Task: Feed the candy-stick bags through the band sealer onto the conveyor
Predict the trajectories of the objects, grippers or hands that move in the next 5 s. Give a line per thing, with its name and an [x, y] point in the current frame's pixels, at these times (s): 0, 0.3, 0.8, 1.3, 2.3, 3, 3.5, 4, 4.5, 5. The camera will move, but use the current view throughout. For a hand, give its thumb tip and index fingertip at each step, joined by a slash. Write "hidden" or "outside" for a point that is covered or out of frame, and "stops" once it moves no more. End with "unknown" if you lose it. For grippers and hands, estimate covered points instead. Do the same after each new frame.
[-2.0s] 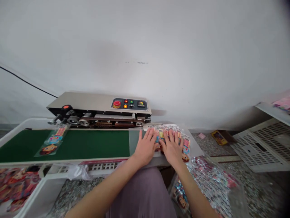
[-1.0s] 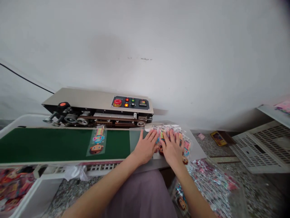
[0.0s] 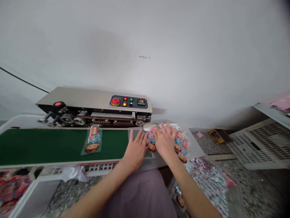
first stack of candy-stick bags: [175, 142] [175, 142] [175, 140] [177, 142] [175, 140] [170, 143] [168, 142] [170, 142] [168, 143] [171, 143]
candy-stick bag with cartoon face: [152, 139] [153, 142] [153, 143] [137, 139] [37, 142] hidden hidden hidden hidden hidden
candy-stick bag with cartoon face: hidden hidden hidden [148, 138] [147, 140] [103, 140] [103, 140] hidden hidden hidden
candy-stick bag with cartoon face: hidden hidden hidden hidden hidden [151, 142] [150, 142] [146, 143] [123, 140] [76, 138]
left hand: [148, 146]/[148, 136] [149, 145]/[153, 135] [150, 146]/[155, 135] [143, 144]/[143, 134] [150, 146]/[151, 135] [147, 145]/[151, 136] [150, 145]/[152, 133] [146, 142]/[148, 132] [131, 138]/[133, 129] [151, 146]/[154, 136]
right hand: [156, 133]/[156, 129] [158, 135]/[157, 131] [161, 133]/[155, 126] [151, 144]/[150, 136] [168, 136]/[168, 130] [155, 139]/[156, 130] [153, 136]/[152, 128] [156, 136]/[155, 129] [151, 133]/[148, 127] [166, 136]/[166, 130]

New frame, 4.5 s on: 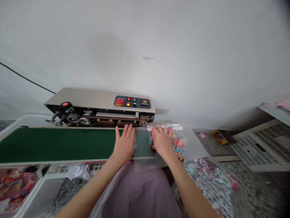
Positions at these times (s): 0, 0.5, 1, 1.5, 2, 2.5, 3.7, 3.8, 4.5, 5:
first stack of candy-stick bags: [171, 143] [174, 143] [166, 146] [170, 142] [178, 143] [178, 143] [178, 143] [178, 143] [178, 145] [179, 147]
candy-stick bag with cartoon face: [127, 139] [82, 137] [82, 137] hidden hidden hidden hidden hidden hidden hidden
candy-stick bag with cartoon face: [154, 140] [153, 141] [146, 141] [104, 139] [104, 139] hidden hidden hidden hidden hidden
candy-stick bag with cartoon face: hidden hidden hidden [159, 142] [163, 143] [165, 146] [155, 142] [156, 141] [146, 138] [116, 138]
left hand: [135, 138]/[136, 129] [154, 145]/[157, 136] [147, 143]/[149, 135] [156, 143]/[159, 134] [159, 146]/[163, 136] [163, 151]/[165, 139] [154, 146]/[159, 136] [154, 146]/[159, 136] [150, 143]/[153, 135] [153, 142]/[156, 134]
right hand: [154, 132]/[151, 127] [169, 136]/[170, 130] [158, 142]/[157, 132] [163, 141]/[160, 132] [165, 132]/[159, 128] [168, 135]/[160, 128] [158, 128]/[152, 125] [164, 127]/[158, 121] [157, 144]/[159, 135] [167, 143]/[166, 136]

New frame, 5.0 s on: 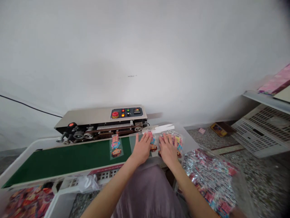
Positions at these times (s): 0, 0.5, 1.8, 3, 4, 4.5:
first stack of candy-stick bags: [172, 145] [173, 144] [159, 142] hidden hidden hidden
candy-stick bag with cartoon face: [152, 142] [141, 144] [27, 162] hidden hidden hidden
candy-stick bag with cartoon face: hidden [153, 139] [97, 151] hidden hidden hidden
candy-stick bag with cartoon face: hidden hidden [143, 142] [68, 155] hidden hidden
candy-stick bag with cartoon face: hidden hidden [150, 142] [126, 145] [41, 158] hidden
candy-stick bag with cartoon face: hidden hidden hidden [147, 141] [106, 148] [106, 148]
candy-stick bag with cartoon face: hidden hidden hidden [160, 139] [147, 141] [129, 143]
left hand: [149, 144]/[151, 137] [140, 146]/[141, 137] [150, 147]/[151, 137] [141, 145]/[140, 138] [136, 184]/[142, 171] [135, 187]/[137, 172]
right hand: [161, 143]/[160, 137] [148, 139]/[145, 134] [156, 143]/[155, 136] [154, 140]/[155, 133] [147, 143]/[147, 135] [127, 144]/[131, 135]

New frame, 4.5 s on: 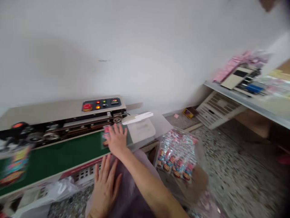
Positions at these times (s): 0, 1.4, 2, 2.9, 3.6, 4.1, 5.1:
second stack of candy-stick bags: [177, 154] [183, 154] [182, 158] hidden hidden [178, 145] [150, 124]
left hand: [117, 175]/[118, 160] [176, 157]/[177, 146] [176, 159]/[178, 154] unknown
right hand: [106, 137]/[110, 127] [188, 161]/[188, 154] [185, 170]/[183, 159] unknown

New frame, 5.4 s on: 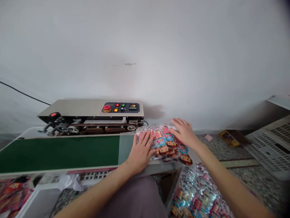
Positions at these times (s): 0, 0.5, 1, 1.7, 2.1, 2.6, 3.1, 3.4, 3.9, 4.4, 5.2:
second stack of candy-stick bags: [167, 144] [159, 145] [156, 145] [159, 146] [160, 146] [160, 145] [160, 146] [161, 146] [164, 147] stops
candy-stick bag with cartoon face: hidden hidden hidden hidden hidden hidden [140, 147] [140, 148] [133, 146] [110, 146] [110, 146]
candy-stick bag with cartoon face: hidden hidden hidden hidden hidden hidden hidden hidden hidden [125, 147] [100, 146]
candy-stick bag with cartoon face: hidden hidden hidden hidden hidden hidden hidden hidden hidden [135, 147] [128, 147]
left hand: [154, 149]/[155, 135] [145, 150]/[147, 136] [139, 150]/[145, 137] [156, 145]/[158, 135] [154, 150]/[159, 138] [143, 153]/[146, 142] [133, 153]/[140, 141] [133, 150]/[140, 143] [139, 152]/[140, 138] [138, 152]/[141, 141] [124, 152]/[133, 140]
right hand: [168, 129]/[167, 121] [150, 129]/[149, 128] [157, 126]/[161, 126] [165, 138]/[161, 134] [165, 137]/[161, 134] [162, 127]/[162, 127] [150, 142]/[141, 137] [152, 147]/[142, 139] [153, 146]/[146, 139] [154, 145]/[146, 138] [154, 141]/[146, 137]

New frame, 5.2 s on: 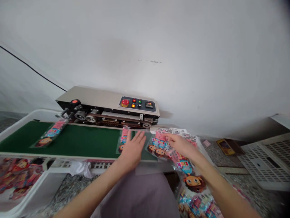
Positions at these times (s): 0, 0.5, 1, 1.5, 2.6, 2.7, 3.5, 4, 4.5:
second stack of candy-stick bags: [182, 149] [186, 152] [186, 152] [174, 147] [180, 147] [180, 147] [180, 147] [180, 147] [178, 146]
candy-stick bag with cartoon face: [124, 140] [78, 138] [78, 138] hidden hidden hidden hidden hidden hidden
candy-stick bag with cartoon face: [159, 145] [160, 156] [152, 156] [151, 140] [68, 135] [68, 135] hidden hidden hidden
candy-stick bag with cartoon face: hidden hidden hidden [161, 144] [157, 144] [157, 145] [147, 141] [109, 138] [109, 138]
candy-stick bag with cartoon face: hidden hidden hidden hidden hidden hidden [159, 142] [156, 138] [141, 139]
left hand: [139, 148]/[148, 137] [165, 145]/[161, 149] [155, 136]/[155, 144] [157, 149]/[160, 138] [159, 138]/[158, 142] [156, 138]/[157, 140] [152, 149]/[153, 136] [163, 150]/[164, 137] [152, 144]/[150, 134]
right hand: [170, 141]/[161, 136] [167, 134]/[164, 133] [159, 136]/[158, 139] [162, 127]/[161, 128] [162, 129]/[160, 128] [160, 134]/[161, 133] [164, 128]/[164, 130] [160, 127]/[159, 129] [164, 134]/[161, 131]

